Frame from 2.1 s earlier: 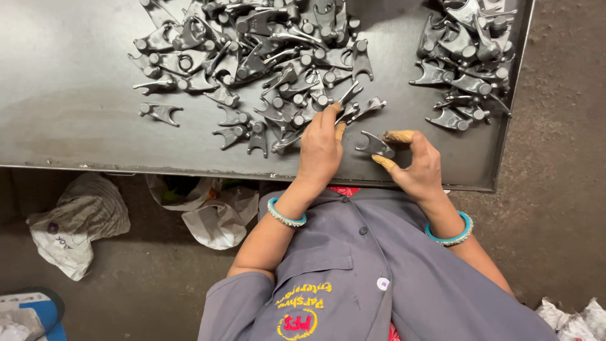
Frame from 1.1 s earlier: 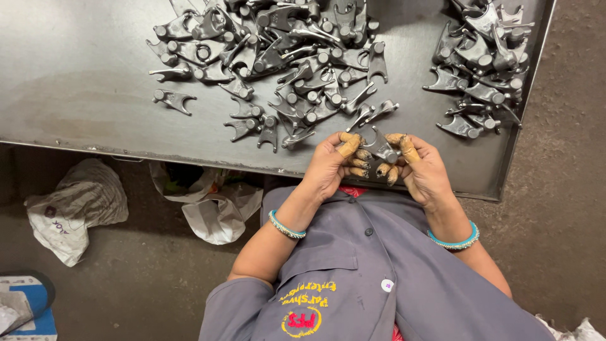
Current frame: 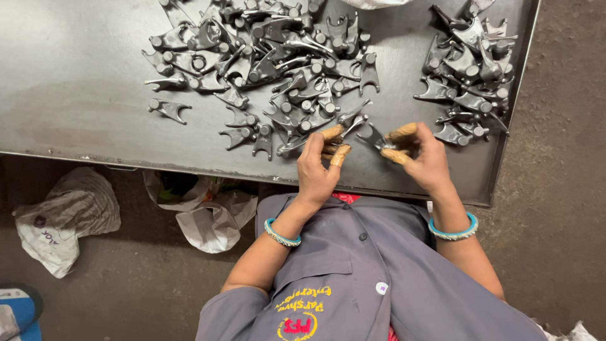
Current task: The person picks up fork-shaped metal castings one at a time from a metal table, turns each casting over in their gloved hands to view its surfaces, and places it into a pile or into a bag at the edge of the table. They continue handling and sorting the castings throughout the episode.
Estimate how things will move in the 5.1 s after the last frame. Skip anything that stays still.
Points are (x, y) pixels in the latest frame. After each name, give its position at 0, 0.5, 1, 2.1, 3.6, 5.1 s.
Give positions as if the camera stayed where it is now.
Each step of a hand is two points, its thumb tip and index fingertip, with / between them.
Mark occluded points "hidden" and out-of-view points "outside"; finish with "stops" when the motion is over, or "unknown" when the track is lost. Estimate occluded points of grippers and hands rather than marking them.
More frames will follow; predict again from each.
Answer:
fork-shaped metal casting: (376, 139) (376, 157) (369, 162) hidden hidden hidden
fork-shaped metal casting: (355, 124) (355, 124) (355, 124) (368, 162) hidden hidden
fork-shaped metal casting: (352, 113) (352, 113) (352, 113) (352, 113) (352, 113) (356, 163)
fork-shaped metal casting: (263, 140) (263, 140) (263, 140) (263, 140) (264, 147) (282, 147)
left hand: (342, 151)/(334, 132) (357, 155)/(356, 148) (351, 154)/(350, 150) (351, 158)/(353, 151) (298, 168)/(263, 131) (313, 174)/(282, 133)
right hand: (387, 152)/(395, 136) (396, 147)/(382, 147) (398, 147)/(376, 155) (391, 172)/(387, 144) (359, 124)/(367, 94) (377, 155)/(368, 153)

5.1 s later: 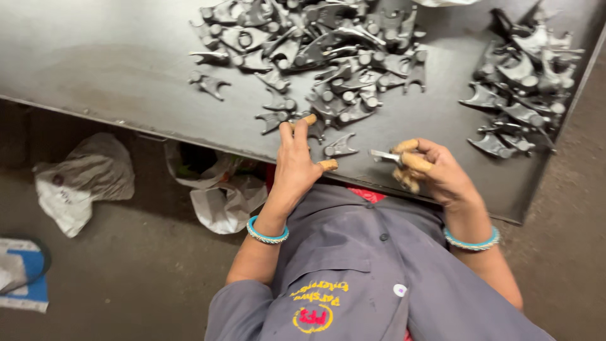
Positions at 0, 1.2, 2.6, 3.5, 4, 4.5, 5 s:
fork-shaped metal casting: (340, 146) (340, 146) (340, 146) (340, 146) (417, 145) (401, 154) (400, 148)
fork-shaped metal casting: (315, 128) (350, 142) (383, 140) (380, 140) (383, 142) (378, 133) (378, 133)
fork-shaped metal casting: (355, 113) (423, 143) hidden hidden hidden hidden hidden
fork-shaped metal casting: hidden (384, 89) (523, 143) hidden hidden hidden hidden
left hand: (335, 164)/(311, 118) (364, 162)/(342, 121) (377, 146)/(367, 136) (375, 147)/(368, 135) (375, 146)/(367, 135) (391, 169)/(384, 153) (381, 157)/(378, 145)
right hand: (404, 154)/(395, 151) (413, 152)/(435, 141) (493, 136)/(514, 131) (541, 92)/(560, 93) (401, 153)/(415, 139) (427, 148)/(422, 129) (421, 154)/(419, 130)

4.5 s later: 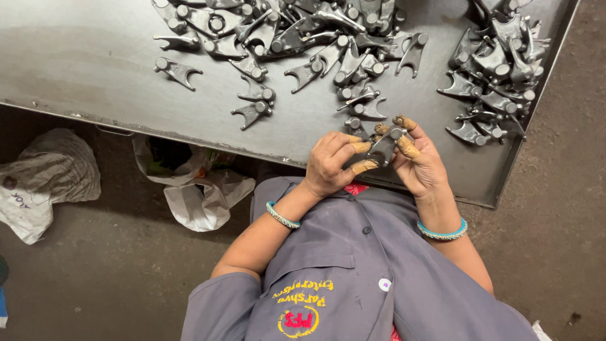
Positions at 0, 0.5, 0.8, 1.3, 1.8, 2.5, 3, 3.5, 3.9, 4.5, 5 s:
fork-shaped metal casting: (383, 147) (379, 143) (375, 141) (374, 145) (301, 156) (156, 230) hidden hidden hidden hidden hidden
fork-shaped metal casting: (356, 127) (356, 127) (356, 127) (356, 127) (351, 132) (360, 142) (372, 138) (366, 144) (370, 138) (370, 148) (454, 126)
left hand: (370, 163)/(362, 146) (359, 150)/(355, 138) (353, 146)/(349, 136) (353, 147)/(349, 130) (284, 158)/(273, 138) (145, 231)/(129, 233) (87, 190)/(96, 176) (341, 144)/(339, 117) (345, 140)/(345, 122) (347, 137)/(339, 127) (344, 113)/(344, 106)
right hand: (404, 140)/(399, 121) (399, 146)/(395, 122) (396, 147)/(393, 120) (392, 149)/(402, 124) (355, 147)/(368, 122) (365, 155)/(360, 140) (378, 146)/(384, 126) (387, 141)/(388, 120) (385, 139)/(380, 134) (373, 160)/(377, 151) (461, 135)/(480, 133)

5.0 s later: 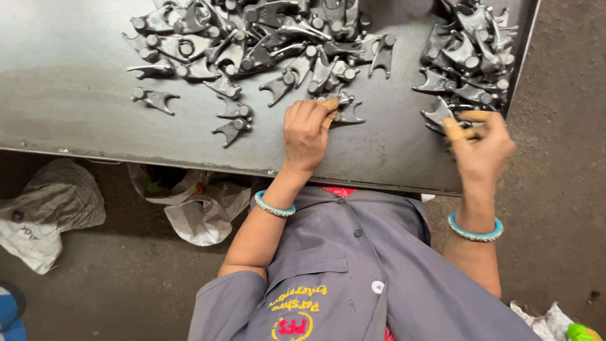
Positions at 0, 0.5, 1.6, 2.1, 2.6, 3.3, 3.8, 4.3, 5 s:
fork-shaped metal casting: (339, 100) (352, 143) (351, 144) hidden hidden hidden hidden hidden hidden
fork-shaped metal casting: (347, 115) (347, 115) (347, 115) (347, 115) (364, 131) (365, 155) hidden hidden hidden
fork-shaped metal casting: (329, 99) (329, 99) (329, 99) (331, 97) (334, 111) (342, 141) (339, 139) (366, 140) (398, 126)
left hand: (331, 115)/(329, 108) (332, 138)/(336, 129) (331, 138)/(334, 137) (313, 128)/(322, 92) (315, 130)/(324, 108) (333, 144)/(339, 126) (317, 143)/(315, 121) (356, 170)/(344, 125) (310, 140)/(295, 113)
right hand: (449, 123)/(468, 119) (359, 155)/(373, 123) (366, 151)/(370, 149) (343, 129)/(345, 103) (366, 143)/(377, 124) (364, 164)/(358, 146) (338, 152)/(340, 128) (381, 133)/(375, 116) (400, 134)/(420, 113)

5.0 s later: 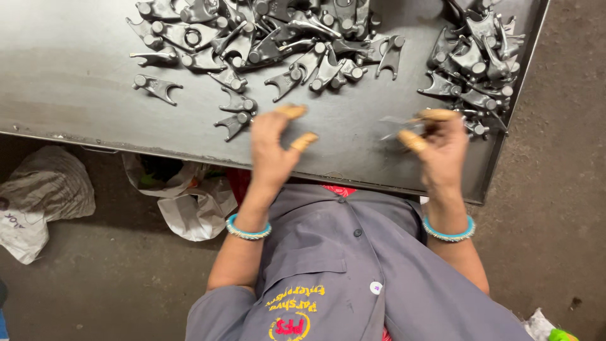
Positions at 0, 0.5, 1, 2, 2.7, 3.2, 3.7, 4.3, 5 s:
fork-shaped metal casting: (402, 128) (471, 98) hidden hidden hidden hidden hidden hidden hidden
fork-shaped metal casting: (238, 102) (236, 103) (263, 104) (317, 115) (310, 122) stops
fork-shaped metal casting: (233, 124) (231, 124) (264, 119) (320, 134) (321, 132) (321, 132) (323, 134) (323, 135) (313, 137)
fork-shaped metal casting: (328, 71) (328, 71) (326, 67) (367, 133) hidden hidden hidden hidden hidden
fork-shaped metal casting: hidden hidden hidden (331, 71) (340, 86) (373, 125) (372, 134) hidden hidden
fork-shaped metal casting: (391, 57) (391, 57) (391, 57) (391, 57) (391, 57) (391, 57) (391, 57) (386, 47) (348, 138)
left hand: (314, 137)/(300, 110) (255, 143)/(223, 103) (280, 140)/(261, 99) (333, 147)/(315, 126) (316, 142)/(309, 127) (320, 142)/(312, 131) (320, 144)/(314, 132) (320, 145)/(314, 135) (313, 140)/(306, 129)
right hand: (404, 136)/(425, 117) (463, 111)/(487, 108) (320, 112)/(318, 73) (384, 135)/(378, 129) (338, 107)/(343, 87) (367, 139)/(382, 131) (389, 127)/(388, 130) (355, 75)/(378, 18) (355, 150)/(366, 124)

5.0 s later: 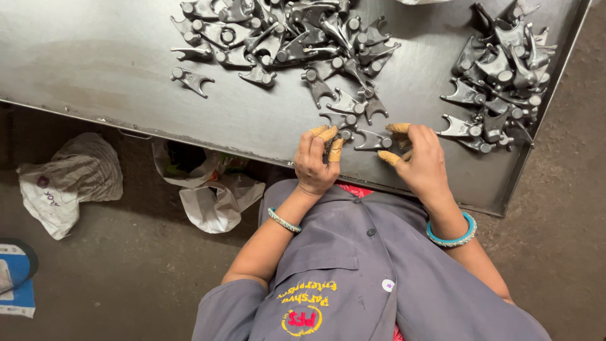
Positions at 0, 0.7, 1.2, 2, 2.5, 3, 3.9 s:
fork-shaped metal casting: (373, 141) (376, 153) (380, 150) hidden hidden hidden hidden
fork-shaped metal casting: (374, 104) (374, 104) (374, 104) (376, 112) (403, 132) (410, 144) (393, 146)
left hand: (338, 141)/(332, 129) (359, 145)/(358, 129) (357, 140)/(360, 145) (341, 146)/(339, 138) stops
right hand: (380, 154)/(393, 128) (389, 161)/(405, 140) (406, 146)/(393, 147) (368, 129)/(364, 94) (401, 142)/(421, 121) (424, 139)/(418, 121) (400, 150)/(397, 122)

